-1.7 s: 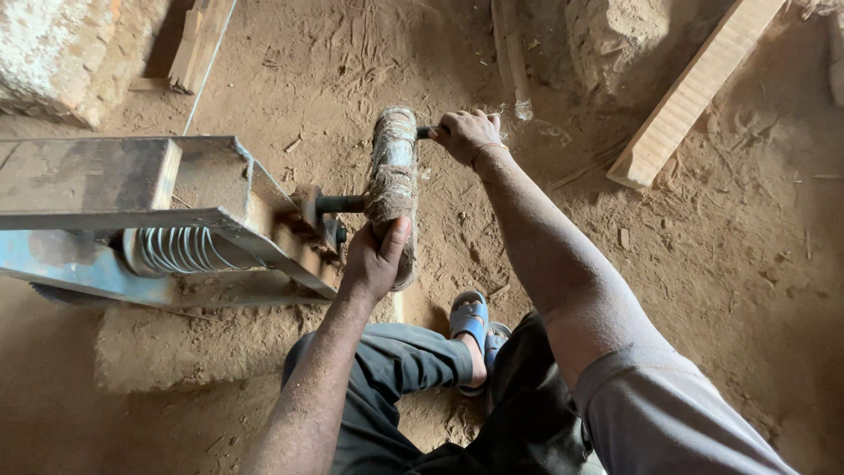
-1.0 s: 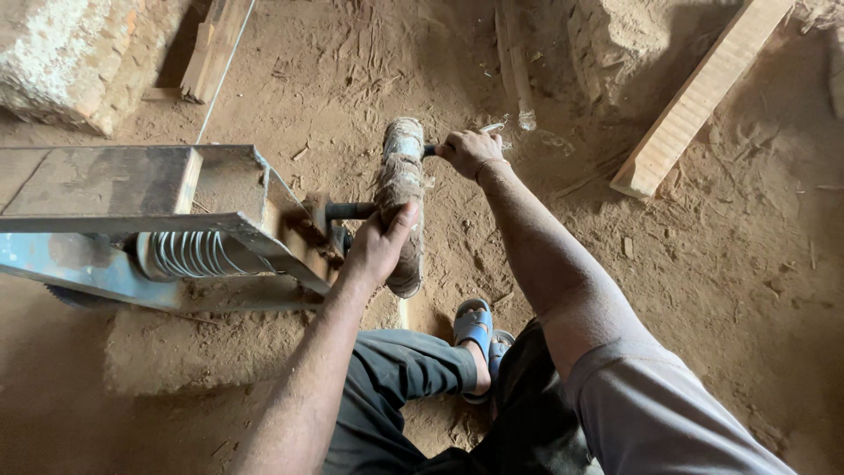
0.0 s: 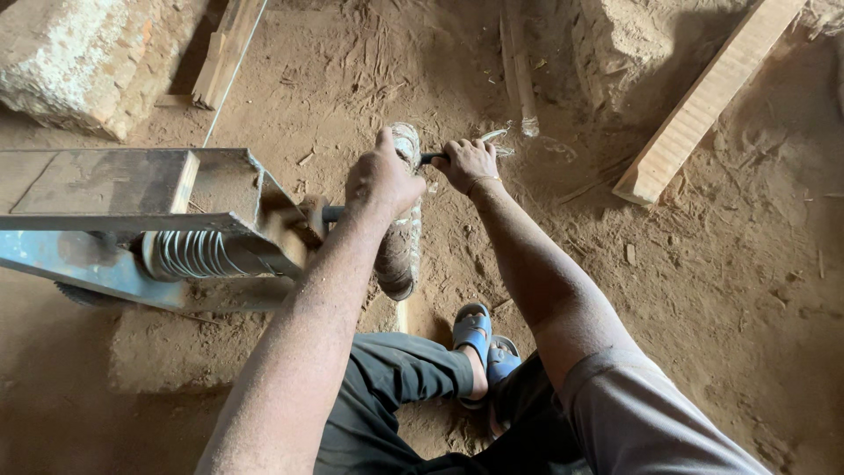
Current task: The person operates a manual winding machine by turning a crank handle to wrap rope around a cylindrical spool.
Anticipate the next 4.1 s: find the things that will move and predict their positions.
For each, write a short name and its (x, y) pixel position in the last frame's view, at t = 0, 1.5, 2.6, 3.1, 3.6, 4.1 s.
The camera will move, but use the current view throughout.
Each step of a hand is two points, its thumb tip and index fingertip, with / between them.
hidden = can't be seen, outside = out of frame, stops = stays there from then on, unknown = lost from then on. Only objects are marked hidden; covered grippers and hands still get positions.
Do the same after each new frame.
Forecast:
left hand: (408, 185)/(376, 128) (417, 143)/(405, 140) (418, 159)/(362, 103) (409, 181)/(380, 107) (408, 154)/(390, 124) (412, 153)/(399, 147)
right hand: (432, 161)/(447, 154) (428, 185)/(447, 177) (431, 183)/(446, 178) (429, 202)/(444, 195) (430, 221)/(448, 219) (431, 238)/(448, 237)

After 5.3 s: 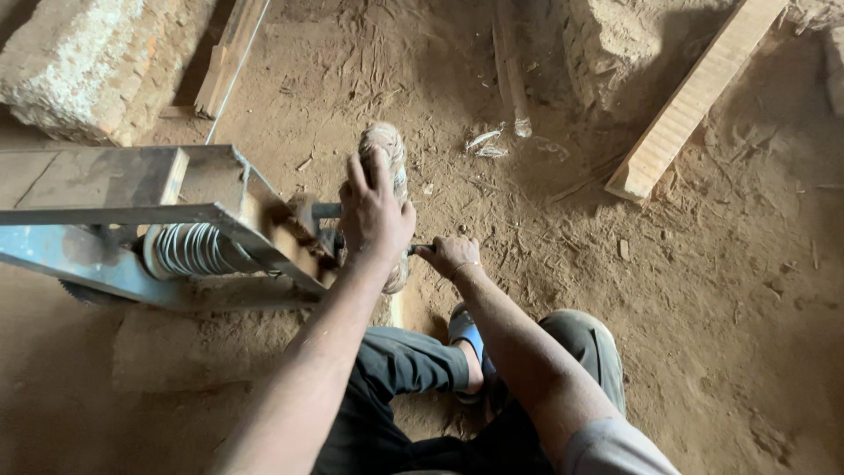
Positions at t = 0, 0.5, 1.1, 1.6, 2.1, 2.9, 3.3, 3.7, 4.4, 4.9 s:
left hand: (406, 205)/(370, 142) (388, 197)/(367, 137) (386, 161)/(368, 127) (386, 147)/(376, 138) (394, 143)/(380, 132) (388, 172)/(369, 115) (387, 155)/(372, 116) (389, 142)/(380, 126) (393, 142)/(385, 131) (392, 141)/(385, 131)
right hand: (414, 252)/(436, 255) (411, 260)/(435, 260) (409, 268)/(436, 274) (409, 272)/(436, 278) (416, 285)/(439, 281) (419, 288)/(436, 280) (419, 284)/(436, 276) (434, 269)/(449, 262) (430, 266)/(454, 267) (429, 266)/(454, 268)

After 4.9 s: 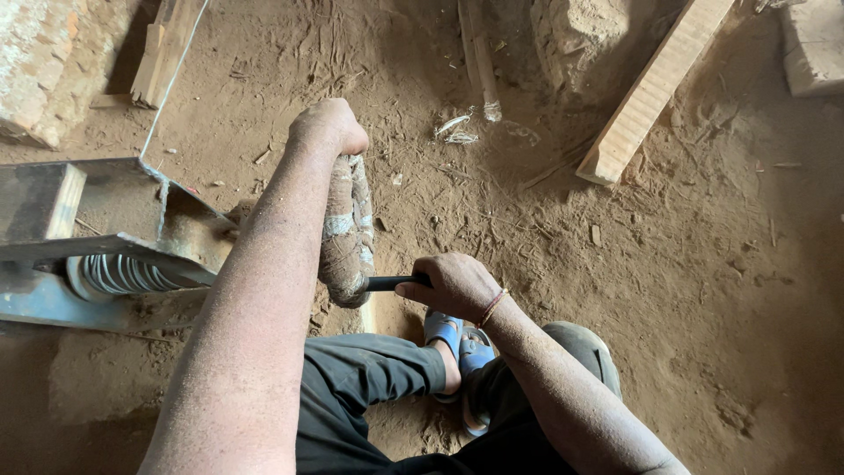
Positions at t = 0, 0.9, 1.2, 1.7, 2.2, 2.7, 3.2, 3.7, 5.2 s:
left hand: (349, 145)/(342, 133) (345, 151)/(336, 136) (347, 151)/(336, 135) (348, 151)/(337, 135) (347, 151)/(336, 135) (348, 151)/(336, 137) (345, 134)/(327, 112) (338, 195)/(290, 129) (303, 354)/(299, 345)
right hand: (398, 291)/(426, 288) (395, 295)/(418, 286) (397, 301)/(417, 284) (397, 299)/(417, 283) (403, 301)/(421, 284) (405, 302)/(427, 287) (400, 293)/(421, 284) (389, 272)/(407, 256) (380, 99)/(398, 135)

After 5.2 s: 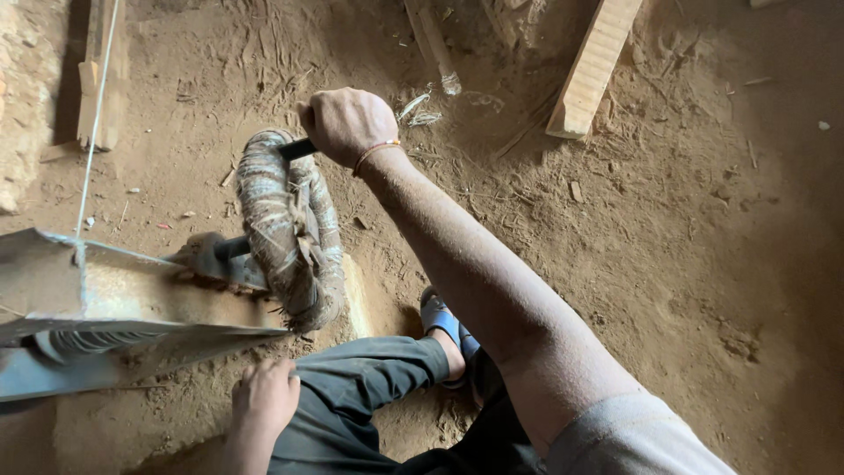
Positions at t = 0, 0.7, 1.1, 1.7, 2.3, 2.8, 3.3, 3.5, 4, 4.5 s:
left hand: (294, 375)/(289, 367) (297, 392)/(294, 398) (311, 353)/(283, 313) (301, 299)/(314, 282) (283, 253)/(295, 242) (274, 223)/(280, 235) (308, 223)/(238, 166) (297, 206)/(226, 141) (277, 185)/(222, 123) (274, 186)/(221, 127)
right hand: (305, 98)/(335, 134) (311, 91)/(337, 112) (314, 91)/(339, 111) (322, 99)/(346, 120) (328, 159)/(340, 143) (336, 172)/(351, 161) (338, 178)/(352, 163) (341, 191)/(355, 179) (337, 207)/(352, 194) (337, 208)/(351, 197)

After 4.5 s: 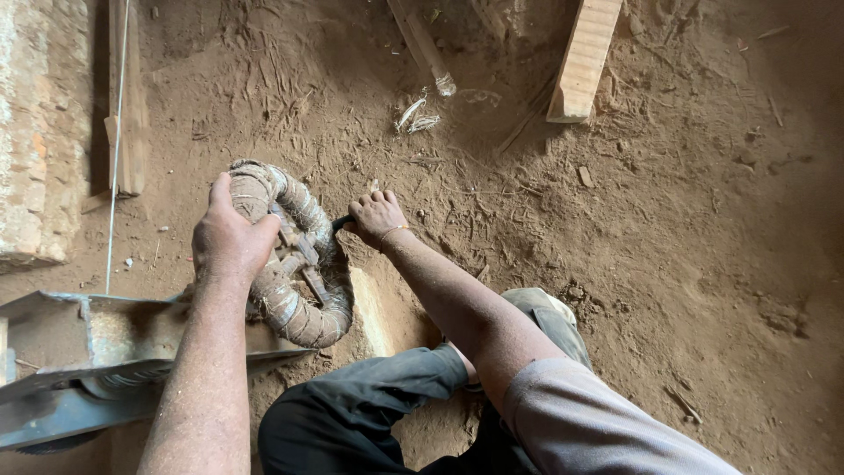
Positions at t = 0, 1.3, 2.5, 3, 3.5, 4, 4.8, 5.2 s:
left hand: (270, 220)/(218, 174) (273, 207)/(232, 164) (285, 248)/(222, 205) (280, 255)/(226, 208) (270, 246)/(222, 193) (266, 238)/(231, 185) (264, 243)/(212, 207) (277, 281)/(211, 238)
right hand: (344, 227)/(357, 215) (352, 245)/(363, 231) (357, 249)/(367, 234) (360, 256)/(369, 242) (360, 269)/(371, 255) (364, 289)/(376, 274) stops

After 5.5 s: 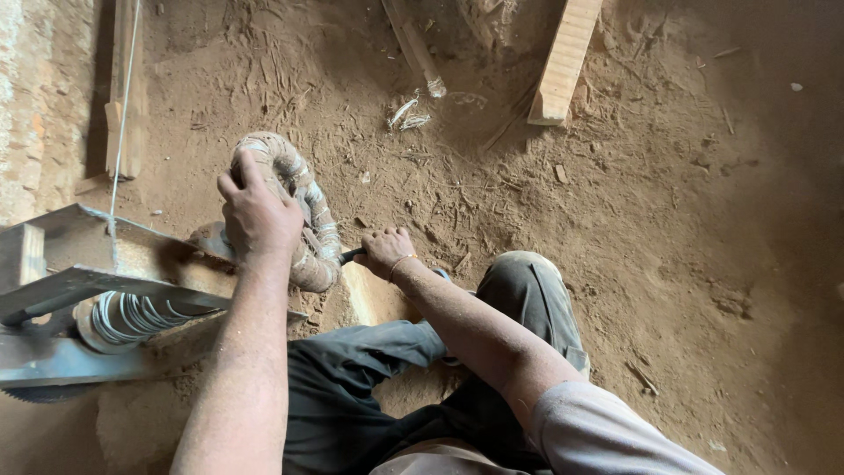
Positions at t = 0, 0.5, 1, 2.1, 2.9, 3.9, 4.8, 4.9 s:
left hand: (282, 200)/(238, 149) (278, 186)/(250, 138) (274, 180)/(252, 134) (278, 137)/(256, 118) (286, 201)/(247, 145) (289, 167)/(268, 150) (283, 160)/(274, 154) (283, 159)/(275, 155)
right hand: (355, 261)/(369, 249) (354, 271)/(371, 264) (353, 277)/(371, 270) (359, 283)/(376, 277) (355, 286)/(371, 273) (341, 285)/(350, 272) (346, 271)/(356, 259) (340, 269)/(350, 255)

